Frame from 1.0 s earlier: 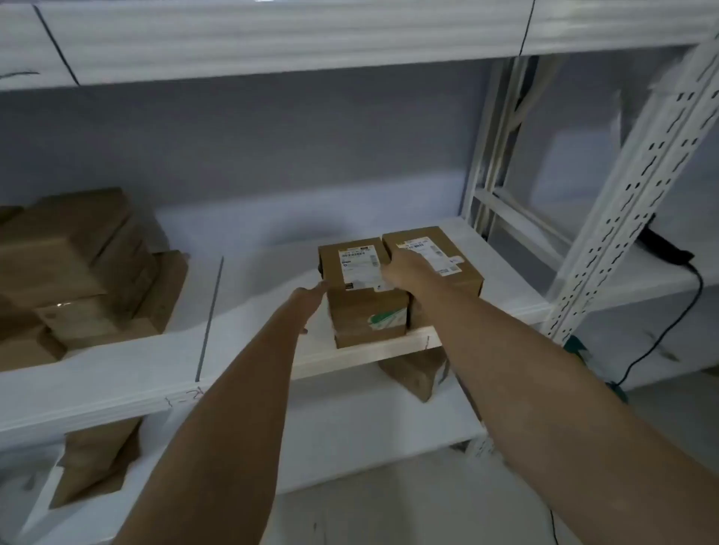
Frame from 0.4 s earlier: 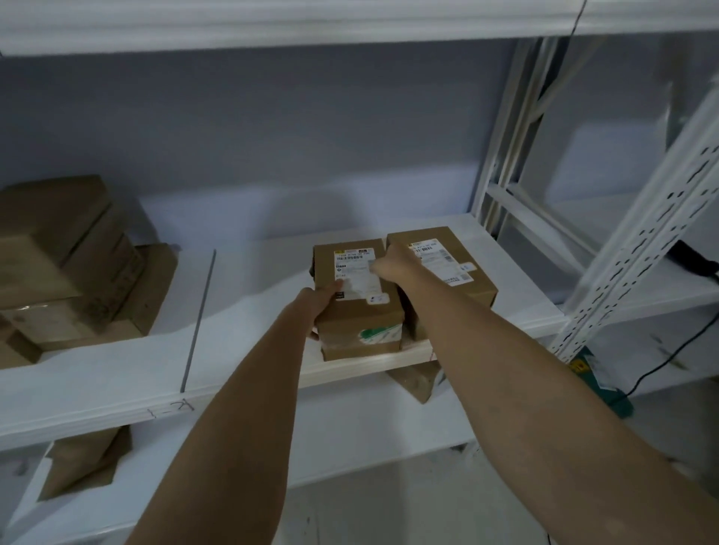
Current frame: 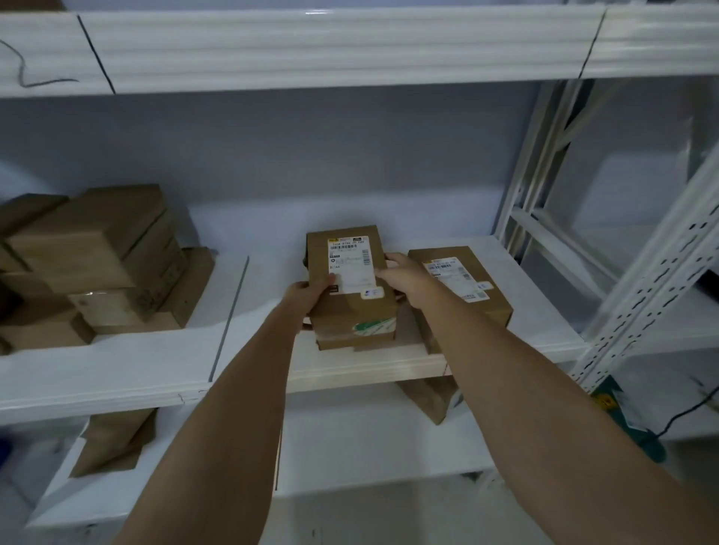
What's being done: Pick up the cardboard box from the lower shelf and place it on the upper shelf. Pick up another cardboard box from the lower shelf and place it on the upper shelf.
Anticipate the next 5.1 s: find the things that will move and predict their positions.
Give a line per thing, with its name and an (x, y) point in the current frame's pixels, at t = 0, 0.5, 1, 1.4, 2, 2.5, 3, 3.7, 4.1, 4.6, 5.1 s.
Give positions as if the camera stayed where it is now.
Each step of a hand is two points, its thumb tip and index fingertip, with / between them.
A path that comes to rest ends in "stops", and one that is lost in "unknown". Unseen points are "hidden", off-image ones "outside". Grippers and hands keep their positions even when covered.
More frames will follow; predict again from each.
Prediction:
cardboard box with white label and green-striped tape: (349, 285) (328, 307) (264, 350) (112, 416) outside hidden outside outside outside stops
left hand: (338, 277)/(324, 288) (313, 300)/(294, 304) (246, 342)/(229, 337) (92, 409)/(103, 383) outside outside outside outside outside (69, 327)/(92, 307) (298, 370)/(301, 363)
right hand: (371, 269)/(382, 258) (355, 293)/(359, 281) (297, 335)/(315, 312) (165, 395)/(207, 353) outside unknown

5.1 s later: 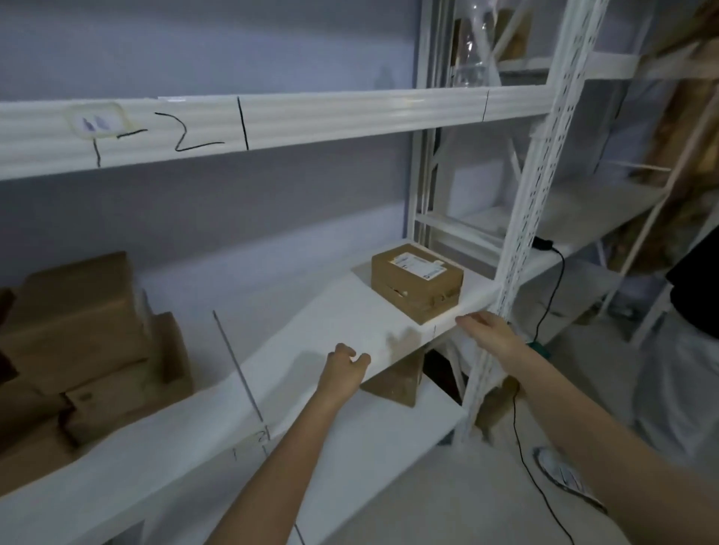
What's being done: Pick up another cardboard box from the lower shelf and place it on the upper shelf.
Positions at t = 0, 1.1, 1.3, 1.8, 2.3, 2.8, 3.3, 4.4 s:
cardboard box with white label and handwriting: (417, 282) (408, 292) (404, 292) (388, 297) (373, 280) (355, 292) (230, 205) outside
left hand: (365, 355)/(354, 356) (420, 269)/(401, 281) (418, 266)/(400, 280) (413, 283)/(387, 287) (404, 290)/(369, 276) (397, 313)/(358, 286) (338, 273)/(217, 204) outside
right hand: (455, 316)/(461, 318) (440, 264)/(437, 270) (444, 268)/(436, 266) (442, 288)/(429, 277) (437, 295)/(428, 266) (453, 314)/(447, 266) (411, 277)/(404, 175) (48, 40)/outside

